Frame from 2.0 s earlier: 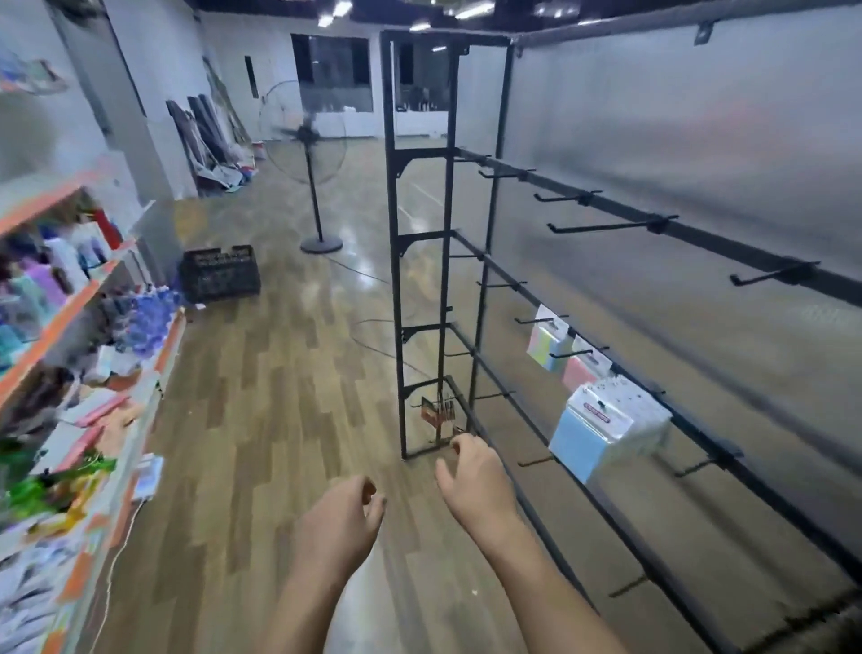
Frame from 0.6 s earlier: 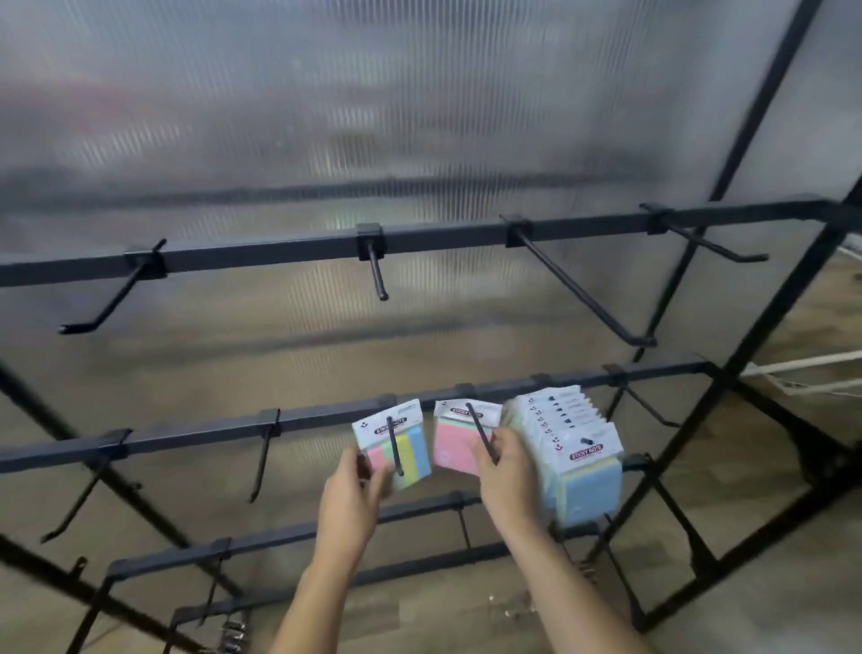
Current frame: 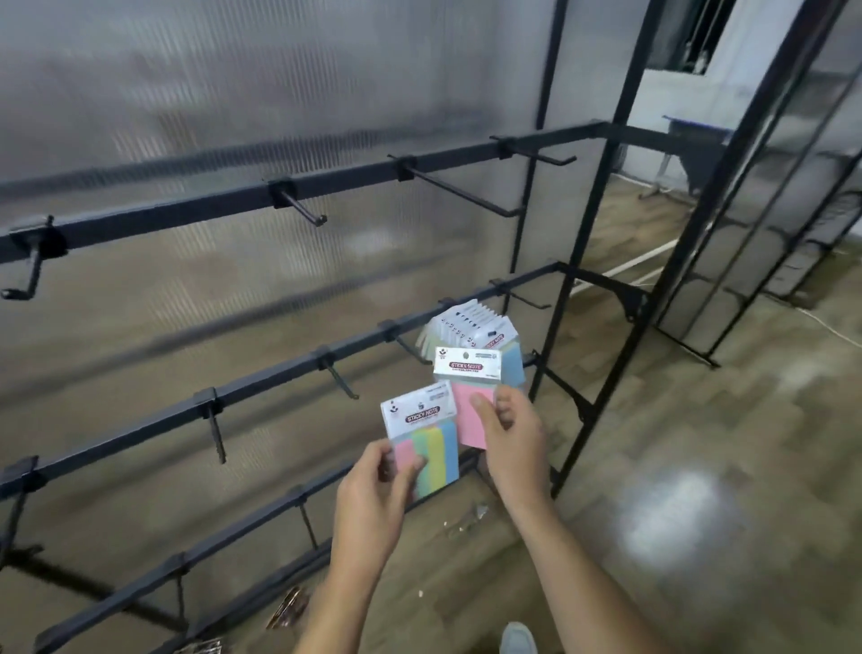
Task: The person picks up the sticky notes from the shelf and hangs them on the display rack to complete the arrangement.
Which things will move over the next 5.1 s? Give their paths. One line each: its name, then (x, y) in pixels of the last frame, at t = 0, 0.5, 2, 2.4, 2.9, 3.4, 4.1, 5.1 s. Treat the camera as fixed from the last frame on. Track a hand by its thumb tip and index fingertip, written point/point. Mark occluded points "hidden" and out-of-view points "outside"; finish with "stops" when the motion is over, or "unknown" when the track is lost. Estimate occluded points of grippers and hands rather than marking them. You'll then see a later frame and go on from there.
pink sticky note pack: (470, 396) (796, 454) outside outside outside outside outside outside
striped multicolor sticky note pack: (423, 442) (735, 439) outside outside outside outside outside outside
left hand: (418, 463)/(408, 469) (719, 448)/(697, 444) outside outside outside outside outside outside
right hand: (478, 401)/(484, 409) (805, 459)/(804, 469) outside outside outside outside outside outside

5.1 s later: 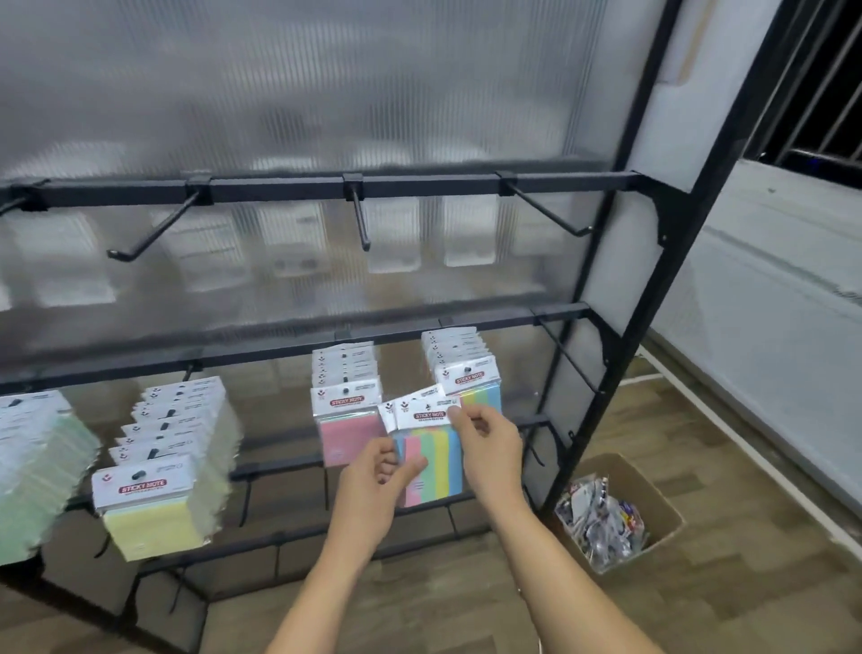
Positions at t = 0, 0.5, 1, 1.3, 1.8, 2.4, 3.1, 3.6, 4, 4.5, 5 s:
striped multicolor sticky note pack: (430, 452) (469, 405) (479, 371) hidden hidden hidden hidden hidden hidden hidden hidden
striped multicolor sticky note pack: (392, 417) (416, 428) (441, 419) (475, 405) (469, 404) (473, 396) hidden hidden hidden hidden hidden
left hand: (423, 461)/(406, 456) (398, 440)/(399, 443) (425, 428)/(425, 428) (413, 433)/(409, 442) (415, 428)/(412, 432) (361, 468)/(358, 476) outside unknown
right hand: (455, 407)/(453, 421) (491, 367)/(491, 386) (476, 380)/(481, 386) (494, 376)/(497, 394) (487, 378)/(497, 399) (421, 402)/(431, 418) outside outside unknown

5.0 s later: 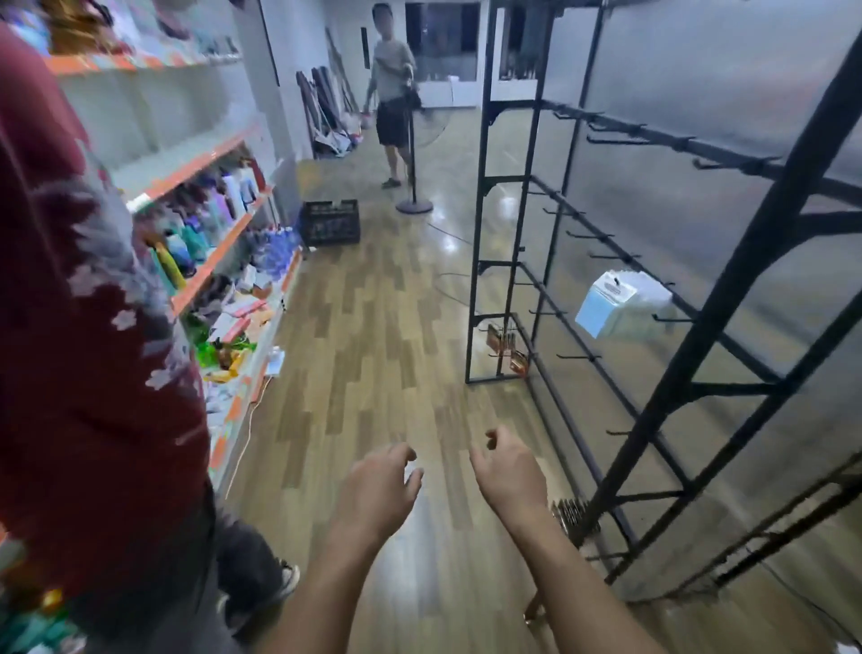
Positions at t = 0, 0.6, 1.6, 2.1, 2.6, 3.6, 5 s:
blue sticky note pack: (599, 306) (599, 306) (597, 301) (584, 291) (586, 339) (571, 326) (530, 401)
blue sticky note pack: hidden hidden hidden hidden (607, 303) (599, 298) (554, 360)
left hand: (418, 463)/(414, 451) (508, 328)/(504, 330) (547, 299)/(546, 302) (558, 292)/(558, 296) (595, 303)/(597, 298) (584, 296)/(588, 300) (545, 355)/(555, 352)
right hand: (475, 442)/(488, 436) (555, 334)/(566, 343) (595, 302)/(607, 316) (586, 291)/(586, 304) (588, 343)/(585, 352) (573, 330)/(573, 337) (527, 413)/(513, 405)

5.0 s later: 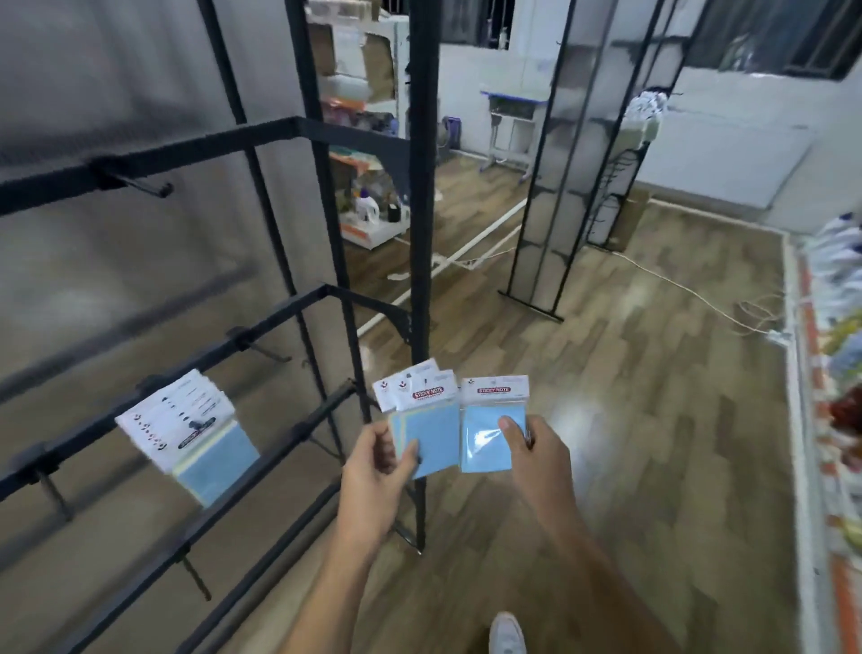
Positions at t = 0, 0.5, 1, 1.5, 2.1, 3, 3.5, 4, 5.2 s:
blue sticky note pack: (493, 425) (722, 318) (775, 244) (762, 180) (771, 127) (748, 86) (731, 75) (719, 67) (733, 52)
blue sticky note pack: hidden hidden (751, 242) (745, 178) (757, 127) (738, 87) (725, 75) (716, 64) (728, 69)
blue sticky note pack: (430, 425) (638, 321) (708, 255) (715, 190) (726, 140) (724, 102) (704, 93) (687, 86) (703, 88)
blue sticky note pack: (392, 405) (605, 302) (683, 245) (695, 185) (707, 139) (713, 105) (690, 98) (672, 92) (687, 96)
left hand: (416, 449)/(408, 437) (617, 330)/(599, 342) (689, 261)/(687, 263) (698, 197)/(699, 193) (712, 147)/(710, 147) (718, 109)/(716, 109) (699, 103)/(693, 103) (680, 96)/(672, 94) (691, 100)/(688, 99)
right hand: (506, 421)/(509, 439) (707, 348)/(703, 362) (773, 269)/(769, 279) (763, 203)/(759, 211) (765, 150)/(762, 156) (737, 108)/(734, 114) (707, 97)/(705, 102) (686, 92)/(685, 95) (691, 89)/(691, 94)

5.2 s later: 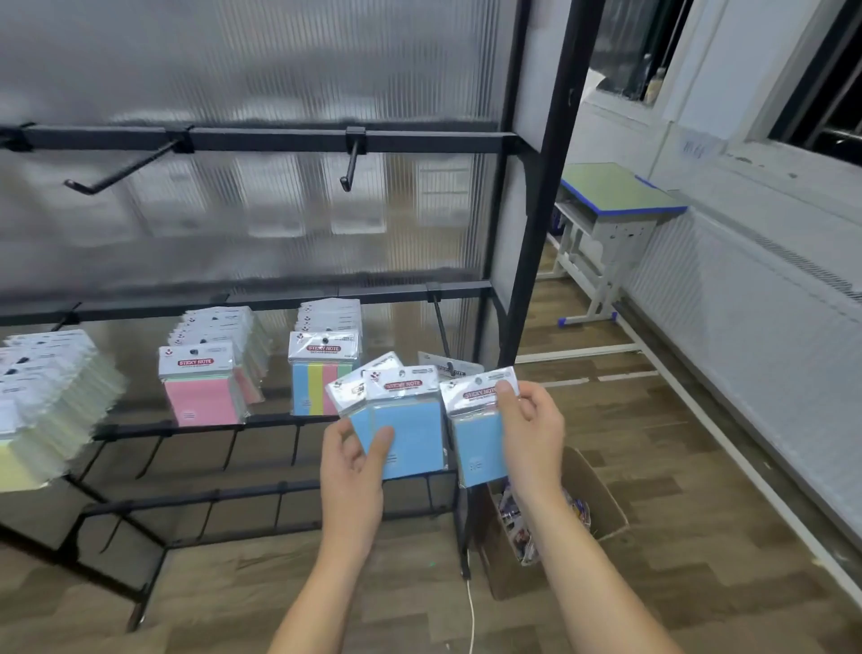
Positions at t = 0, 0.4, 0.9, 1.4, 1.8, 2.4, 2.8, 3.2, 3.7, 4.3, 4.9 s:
blue sticky note pack: (482, 427) (453, 411) (448, 355) (448, 355) (448, 355) (448, 355) (448, 355) (448, 355) (448, 355) hidden hidden
blue sticky note pack: (407, 422) (385, 419) (425, 422) (455, 412) (456, 398) (453, 405) (448, 368) (448, 368) (448, 368) hidden hidden
blue sticky note pack: (356, 407) (331, 405) (375, 404) (380, 415) (387, 412) (389, 407) (400, 415) (457, 428) (454, 406) (445, 371) hidden
left hand: (388, 432)/(374, 419) (365, 429)/(350, 417) (403, 428)/(384, 414) (370, 426)/(365, 421) (377, 423)/(373, 415) (379, 416)/(375, 407) (391, 426)/(387, 414) (437, 448)/(439, 440) (377, 436)/(373, 423) (355, 438)/(351, 430) outside
right hand: (504, 380)/(498, 398) (475, 374)/(474, 393) (458, 384)/(460, 408) (467, 368)/(469, 391) (468, 364)/(472, 388) (467, 374)/(471, 396) (471, 359)/(482, 352) (477, 382)/(474, 410) (473, 370)/(470, 394) (469, 372)/(478, 373) outside

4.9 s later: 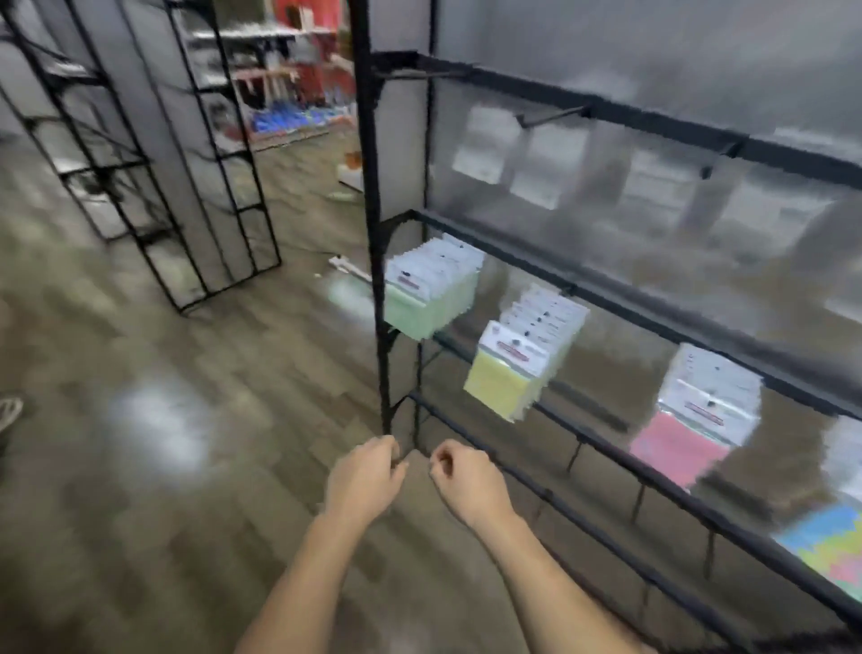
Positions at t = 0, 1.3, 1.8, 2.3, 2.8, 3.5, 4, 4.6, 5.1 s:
bunch of blue sticky note packs: hidden hidden (74, 84) (74, 84) (74, 84) (68, 82) (61, 78) (38, 70) (40, 81)
left hand: (404, 459)/(394, 457) outside outside outside (12, 89)/(13, 92) (57, 85)/(59, 88) (50, 86)/(53, 89) (53, 79)/(59, 82) (70, 86)/(75, 87)
right hand: (433, 460)/(433, 463) (7, 179)/(16, 174) outside/(6, 131) outside/(7, 100) (57, 88)/(65, 92) (68, 81)/(68, 85) (61, 77)/(61, 83) (34, 68)/(44, 73) (40, 79)/(44, 83)

